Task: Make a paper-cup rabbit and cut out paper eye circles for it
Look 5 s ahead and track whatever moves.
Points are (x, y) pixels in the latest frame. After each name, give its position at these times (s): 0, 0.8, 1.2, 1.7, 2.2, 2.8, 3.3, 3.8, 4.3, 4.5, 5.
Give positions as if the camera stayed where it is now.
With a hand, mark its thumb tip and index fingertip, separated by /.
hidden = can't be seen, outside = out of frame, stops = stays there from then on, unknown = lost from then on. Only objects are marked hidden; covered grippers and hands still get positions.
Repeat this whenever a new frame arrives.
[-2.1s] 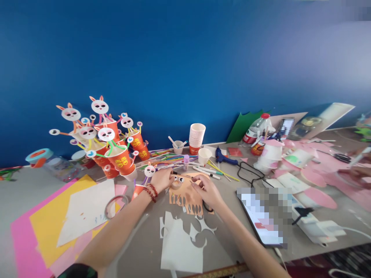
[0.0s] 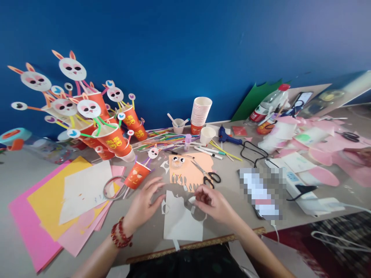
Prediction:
left hand: (164, 195)/(167, 185) (179, 196)/(176, 196) (177, 192)/(175, 195) (179, 195)/(176, 197) (169, 203)/(173, 190) (169, 213)/(177, 200) (172, 213)/(178, 198) stops
right hand: (195, 201)/(196, 199) (195, 194)/(192, 192) (201, 190)/(199, 191) (183, 199)/(186, 204) (201, 192)/(206, 198) (218, 168)/(218, 170) (196, 166)/(196, 166) (178, 170)/(177, 154) (179, 159)/(177, 156) (178, 160)/(174, 156) (178, 160)/(174, 159)

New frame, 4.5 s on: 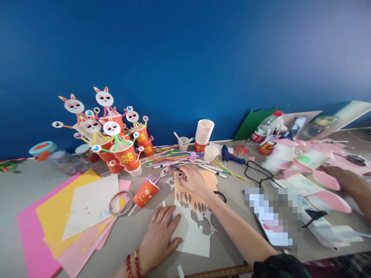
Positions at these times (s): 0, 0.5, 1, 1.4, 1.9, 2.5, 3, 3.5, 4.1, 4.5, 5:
black-handled scissors: (219, 195) (219, 195) (219, 195) (219, 195) (219, 195) (219, 195) (219, 195) (211, 193) (221, 197) (192, 216) (189, 217)
paper eye circle: (180, 175) (180, 175) (181, 176) (179, 198) (180, 202) (181, 201) (182, 204) (181, 203) (178, 198) (178, 194) (180, 195)
left hand: (178, 237)/(182, 217) (177, 237)/(182, 217) (177, 235)/(181, 218) (176, 209)/(177, 205) (178, 204)/(182, 204) (176, 201)/(178, 206) (178, 204)/(179, 209) (177, 204)/(177, 210) (175, 198)/(173, 204) (174, 197)/(174, 205) (178, 197)/(176, 206)
right hand: (184, 176)/(179, 173) (183, 176)/(179, 175) (183, 179)/(180, 176) (180, 201)/(179, 191) (182, 204)/(181, 197) (183, 205)/(182, 197) (187, 206)/(188, 210) (212, 200)/(213, 199) (228, 204)/(225, 204) (195, 227)/(195, 228) (190, 226)/(190, 229)

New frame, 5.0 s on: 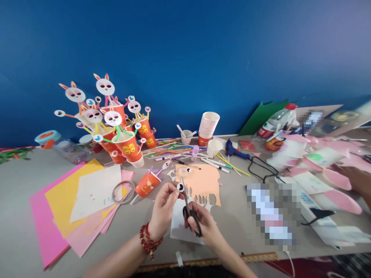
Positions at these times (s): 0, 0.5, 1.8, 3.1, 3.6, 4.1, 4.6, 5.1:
right hand: (189, 217)/(190, 220) (188, 215)/(189, 220) (189, 216)/(187, 223) (190, 216)/(187, 225) (195, 218)/(192, 227) (196, 219)/(195, 226) (197, 218)/(197, 224) (198, 218)/(200, 224)

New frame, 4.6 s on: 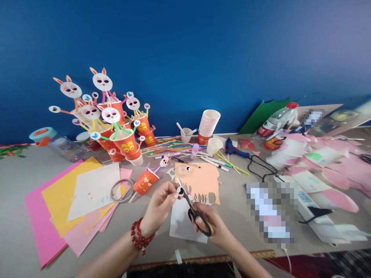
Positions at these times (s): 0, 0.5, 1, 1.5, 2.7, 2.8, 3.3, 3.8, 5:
black-handled scissors: (192, 209) (193, 209) (193, 208) (193, 208) (193, 207) (193, 207) (193, 208) (193, 207) (209, 191)
paper eye circle: (180, 192) (180, 191) (181, 192) (181, 191) (181, 191) (181, 191) (180, 190) (182, 187) (176, 177)
left hand: (178, 192)/(175, 198) (177, 193)/(174, 197) (179, 193)/(175, 197) (179, 193)/(176, 197) (179, 192)/(175, 196) (179, 192)/(175, 196) (176, 190)/(174, 194) (175, 186)/(177, 190) (172, 179)/(173, 182)
right hand: (197, 218)/(197, 223) (198, 218)/(200, 223) (198, 218)/(196, 221) (197, 220)/(197, 221) (197, 218)/(200, 219) (197, 218)/(200, 219) (195, 219)/(201, 219) (195, 219)/(202, 220) (213, 200)/(216, 198)

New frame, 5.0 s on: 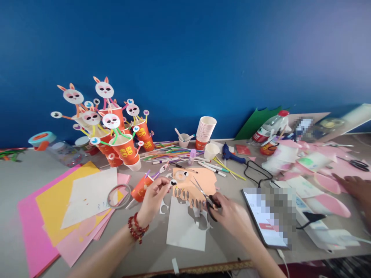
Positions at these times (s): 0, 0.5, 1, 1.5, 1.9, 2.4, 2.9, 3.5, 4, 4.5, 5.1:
paper eye circle: (173, 182) hidden hidden hidden hidden (195, 181) (201, 179) (214, 171) stops
paper eye circle: (186, 173) (186, 173) (186, 173) (186, 173) (186, 173) (186, 173) (187, 173) (205, 172) (199, 171) stops
left hand: (169, 185)/(170, 188) (177, 215)/(183, 221) (180, 215)/(185, 223) (180, 218)/(186, 221) (179, 206)/(184, 202) (187, 179)/(186, 173) (187, 174)/(189, 175) (205, 174)/(209, 174) (199, 174)/(203, 174) (198, 176)/(201, 177) (197, 176)/(200, 175)
right hand: (210, 206)/(213, 204) (213, 205)/(214, 203) (198, 220)/(197, 224) (200, 220)/(196, 224) (202, 192)/(203, 196) (198, 181)/(202, 184) (206, 180)/(208, 182) (217, 174)/(218, 175) (219, 173)/(220, 175) (218, 169)/(218, 172) (215, 170)/(216, 172)

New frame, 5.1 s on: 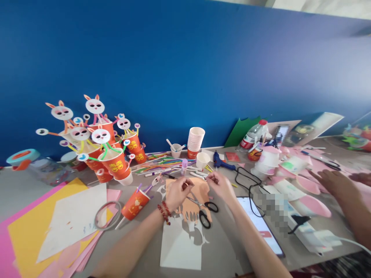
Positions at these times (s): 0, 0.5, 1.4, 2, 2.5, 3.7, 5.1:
paper eye circle: (190, 183) (191, 186) (211, 180) stops
small clear tape roll: (171, 191) (171, 191) (171, 191) (171, 191) (171, 191) (170, 214) (156, 240)
left hand: (190, 186)/(193, 185) (188, 189)/(194, 186) (185, 190)/(186, 181) (177, 195)/(179, 187) (162, 216)/(161, 221) (169, 250)/(174, 232) (170, 233)/(171, 213)
right hand: (207, 179)/(207, 181) (198, 189)/(199, 191) (214, 180)/(215, 182) (216, 178)/(217, 180) (196, 213)/(197, 217) (179, 200)/(178, 194) (175, 231)/(172, 217)

